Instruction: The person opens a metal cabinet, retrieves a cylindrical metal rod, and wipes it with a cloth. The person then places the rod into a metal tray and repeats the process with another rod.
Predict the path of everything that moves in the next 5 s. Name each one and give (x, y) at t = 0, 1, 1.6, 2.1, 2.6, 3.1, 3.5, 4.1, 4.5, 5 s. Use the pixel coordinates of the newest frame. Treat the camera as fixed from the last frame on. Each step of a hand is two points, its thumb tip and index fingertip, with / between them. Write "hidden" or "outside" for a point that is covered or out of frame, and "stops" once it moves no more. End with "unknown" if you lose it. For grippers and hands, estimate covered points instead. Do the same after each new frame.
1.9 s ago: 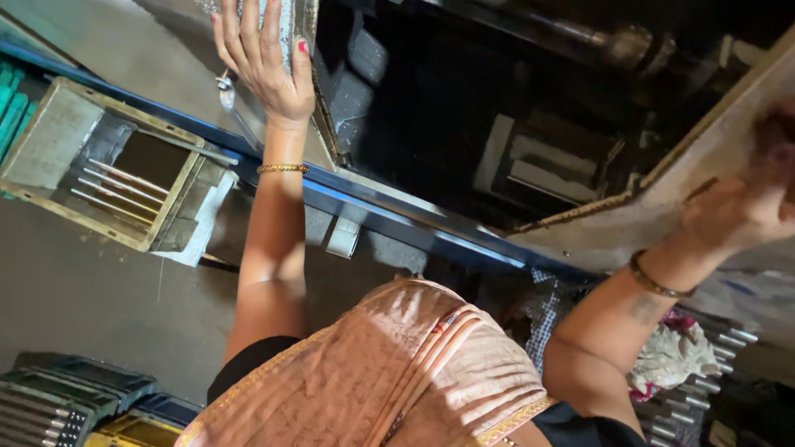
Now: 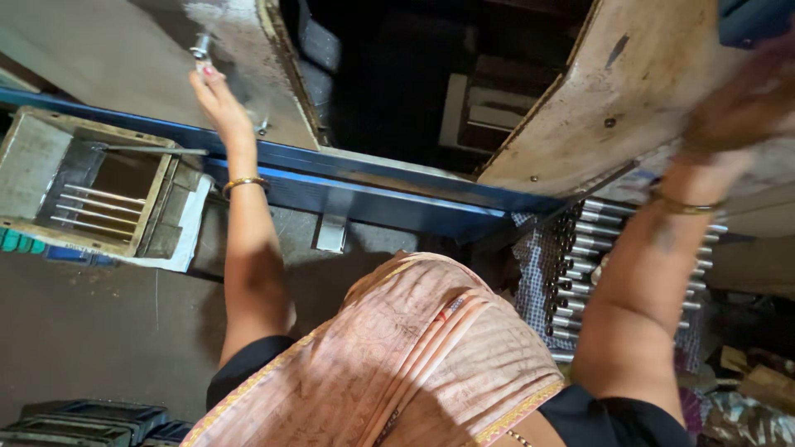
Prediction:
beige sliding machine door with handle: (155, 62) (268, 52) (331, 55) (331, 51) (335, 102) stops
cream and pink patterned rag: (651, 261) (651, 261) (651, 261) (651, 261) (651, 261) (651, 261) (651, 261) (645, 254) (566, 271) (577, 273)
left hand: (201, 55)/(211, 59) (402, 140)/(403, 145) (463, 158)/(461, 156) (465, 146)/(464, 139) (451, 158)/(444, 131) (404, 265)/(411, 256) (455, 275)/(461, 272) (513, 284)/(517, 273) (573, 276)/(588, 251) (588, 256)/(606, 240)
right hand: (692, 62)/(713, 34) (608, 83)/(644, 43) (607, 94)/(643, 52) (615, 68)/(653, 27) unknown

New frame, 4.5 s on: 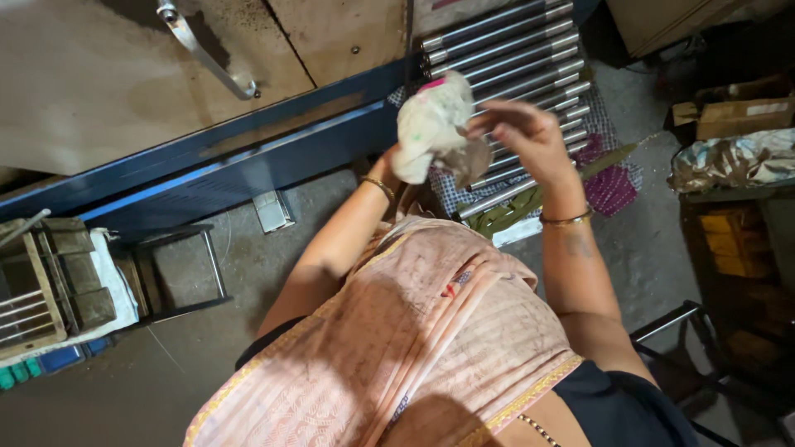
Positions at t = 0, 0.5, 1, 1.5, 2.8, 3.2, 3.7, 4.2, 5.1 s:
cream and pink patterned rag: (440, 124) (453, 120) (400, 98) (471, 125) (464, 128) (444, 122) (460, 136) (404, 129) (416, 164)
left hand: (467, 124)/(469, 92) (466, 97)/(479, 71) (435, 78)/(433, 62) (494, 110)/(482, 106) (473, 77)/(482, 66) (462, 99)/(451, 66) (471, 80)/(485, 74) (409, 104)/(413, 97) (430, 151)/(427, 130)
right hand: (501, 127)/(492, 98) (447, 140)/(462, 84) (519, 128)/(468, 94) (505, 115)/(456, 112) (527, 137)/(478, 95) (577, 120)/(530, 68) (504, 145)/(500, 84) (497, 171)/(497, 174) (490, 203)/(484, 208)

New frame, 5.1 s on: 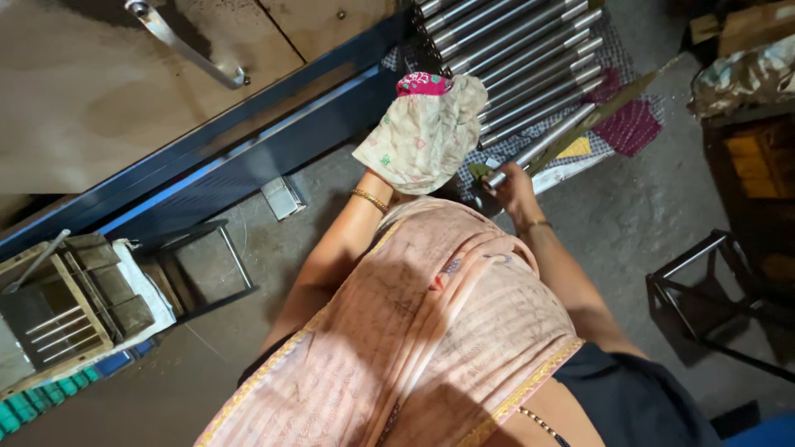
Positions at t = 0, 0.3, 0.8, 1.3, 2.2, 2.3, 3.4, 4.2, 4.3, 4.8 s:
cream and pink patterned rag: (422, 130) (432, 125) (528, 91) (415, 69) (375, 51) (406, 63) (496, 132) (475, 88) (477, 102) (493, 165)
shiny hollow steel rod: (542, 144) (561, 145) (486, 65) (395, 147) (490, 32) (488, 17) (471, 17) (428, 138) (427, 152) (423, 176)
left hand: (434, 114)/(429, 91) (454, 105)/(441, 74) (522, 54)/(478, 14) (406, 6)/outside outside (344, 2)/outside (518, 87)/(512, 27) (445, 64)/(427, 87) (418, 81)/(405, 102) (369, 157)/(360, 163)
right hand: (502, 159)/(496, 165) (523, 169)/(528, 176) (470, 126)/(487, 89) (484, 183)/(480, 170) (500, 117)/(515, 100) (496, 112)/(505, 89) (509, 111)/(493, 62) (444, 118)/(457, 82) (446, 120)/(462, 88) (490, 176)/(455, 146)

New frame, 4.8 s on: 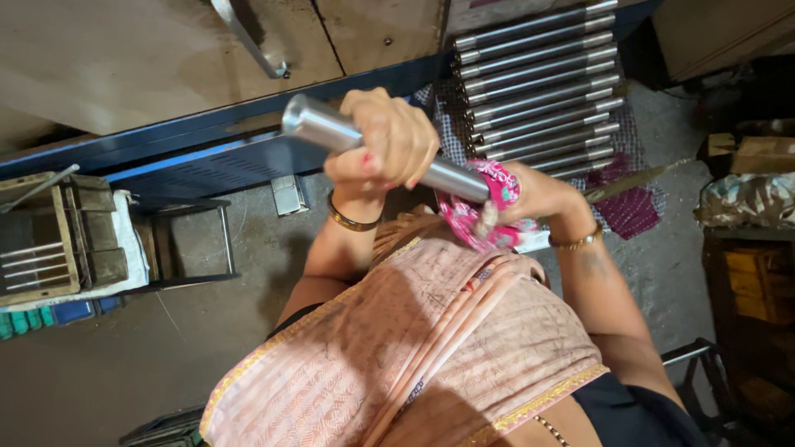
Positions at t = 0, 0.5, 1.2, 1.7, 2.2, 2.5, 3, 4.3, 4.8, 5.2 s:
cream and pink patterned rag: (489, 205) (503, 128) (576, 90) (533, 87) stops
shiny hollow steel rod: (400, 156) (394, 114) (377, 121) (377, 131) (404, 120) (394, 102) (323, 78) (282, 121) (437, 126) (492, 139)
olive green cloth swab on a thin stick: (606, 190) (606, 190) (606, 190) (606, 190) (566, 205) (584, 190) (618, 171) (495, 224) (397, 146) (580, 96)
left hand: (373, 161)/(365, 167) (360, 68)/(358, 94) (306, 78)/(313, 104) (329, 89)/(329, 106) (381, 89)/(376, 99) (325, 49)/(332, 74) (168, 38)/(203, 76) (141, 58)/(174, 95) (423, 71)/(410, 89) (537, 134)/(532, 132)
right hand: (488, 220)/(462, 185) (481, 153)/(496, 134) (551, 95)/(569, 80) (538, 111)/(575, 100) (572, 192)/(593, 199) (593, 175)/(615, 169) (640, 188)/(639, 172) (645, 199)/(596, 185) (561, 143)/(525, 111) (612, 96)/(580, 68)

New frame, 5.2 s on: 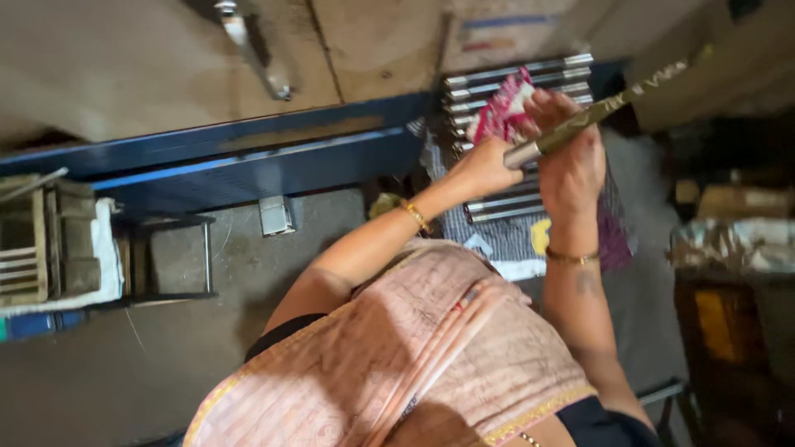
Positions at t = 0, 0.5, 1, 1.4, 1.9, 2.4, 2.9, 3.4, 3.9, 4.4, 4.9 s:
shiny hollow steel rod: (478, 171) (495, 204) (402, 197) (379, 183) (426, 186) (441, 181) (431, 192) (450, 204) (491, 225) (528, 315) (513, 319)
olive green cloth swab on a thin stick: (559, 134) (580, 187) (564, 229) (535, 235) (531, 227) (540, 219) stops
left hand: (520, 169)/(515, 167) (520, 209)/(515, 203) (419, 208)/(413, 206) (397, 189)/(386, 190) (447, 191)/(436, 192) (459, 158)/(443, 165) (411, 132)/(408, 151) (413, 137)/(410, 156) (512, 181)/(500, 191) (459, 264)/(474, 249) (465, 264)/(477, 248)
right hand: (588, 137)/(559, 111) (643, 151)/(631, 156) (755, 250)/(735, 254) (682, 225)/(663, 224) (597, 205)/(596, 204) (479, 229)/(469, 212) (477, 255)/(472, 249) (555, 284)/(581, 267) (473, 269)/(489, 253) (503, 313)/(514, 316) (491, 318)/(501, 321)

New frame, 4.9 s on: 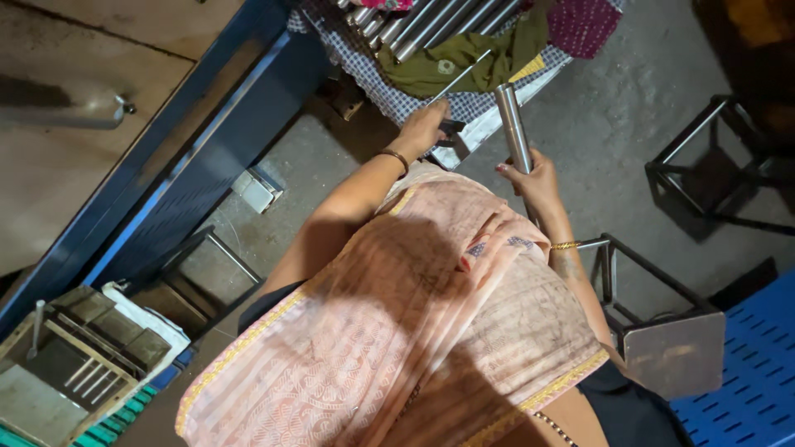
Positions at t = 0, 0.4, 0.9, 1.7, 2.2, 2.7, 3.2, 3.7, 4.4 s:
shiny hollow steel rod: (520, 155) (513, 138) (497, 136) (499, 140) (500, 127) (532, 107) (497, 113) (493, 121) (499, 119)
small flat metal snap gauge: (450, 129) (441, 87) (441, 86) (453, 93) (452, 80) (412, 82) (434, 84) (449, 79) (456, 76)
left hand: (448, 130)/(450, 106) (445, 53)/(460, 73) (449, 50)/(462, 74) (464, 55)/(472, 84) (457, 42)/(466, 69) (414, 38)/(430, 58) (440, 40)/(456, 62) (458, 38)/(466, 66) (463, 37)/(470, 67)
right hand: (499, 168)/(510, 164) (493, 153)/(506, 147) (483, 154)/(494, 140) (491, 163)/(492, 156) (482, 146)/(493, 133) (502, 111)/(525, 113) (478, 123)/(501, 113) (478, 145)/(490, 131) (482, 144)/(493, 133)

